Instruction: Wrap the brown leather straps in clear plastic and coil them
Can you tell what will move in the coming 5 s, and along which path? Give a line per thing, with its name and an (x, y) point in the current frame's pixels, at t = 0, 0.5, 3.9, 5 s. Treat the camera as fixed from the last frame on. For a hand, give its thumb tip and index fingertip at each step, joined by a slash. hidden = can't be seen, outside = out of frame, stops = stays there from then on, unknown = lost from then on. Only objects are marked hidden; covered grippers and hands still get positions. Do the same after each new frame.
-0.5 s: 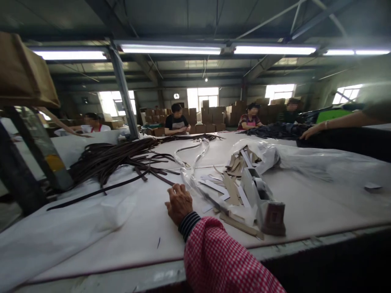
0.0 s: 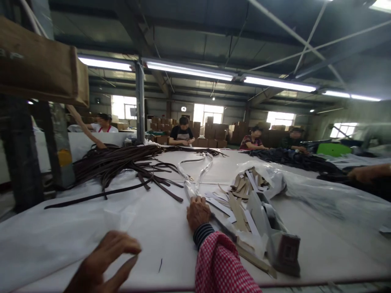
brown leather strap in clear plastic sleeve: (191, 189) (189, 191) (218, 263) (222, 260)
right hand: (192, 207)/(192, 204) (193, 201)/(190, 203) outside (248, 237)/(236, 228)

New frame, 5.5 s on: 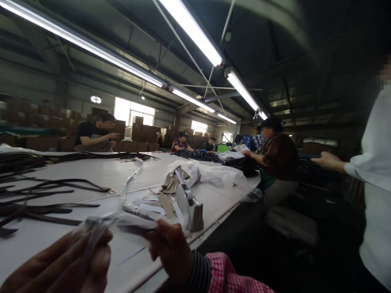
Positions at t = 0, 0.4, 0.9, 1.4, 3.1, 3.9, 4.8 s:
brown leather strap in clear plastic sleeve: (116, 222) (127, 236) (139, 251) outside (129, 289) (117, 228) (79, 292)

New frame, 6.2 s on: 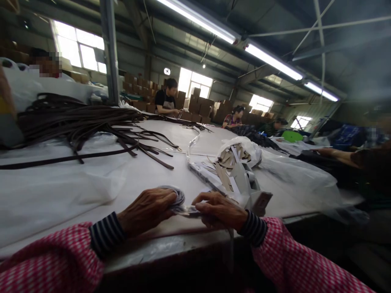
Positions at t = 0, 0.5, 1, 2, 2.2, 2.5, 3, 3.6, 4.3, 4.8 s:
brown leather strap in clear plastic sleeve: (175, 199) (176, 208) (175, 210) (170, 200) (171, 201) (167, 196) (168, 197) (174, 197) (171, 188) (174, 185)
left hand: (176, 208)/(173, 209) (177, 221)/(167, 219) (176, 218)/(175, 218) (170, 218)/(179, 204) (168, 217)/(173, 211) (162, 209)/(173, 198) (165, 207)/(171, 203) (174, 207)/(173, 207) (175, 193)/(167, 198) unknown
right hand: (195, 206)/(194, 211) (188, 210)/(188, 207) (183, 217)/(176, 211) (167, 217)/(168, 204) (181, 213)/(177, 196) (171, 203)/(174, 201) (175, 203)/(175, 201) (177, 211)/(175, 198) (213, 192)/(211, 191) (228, 201)/(228, 205)

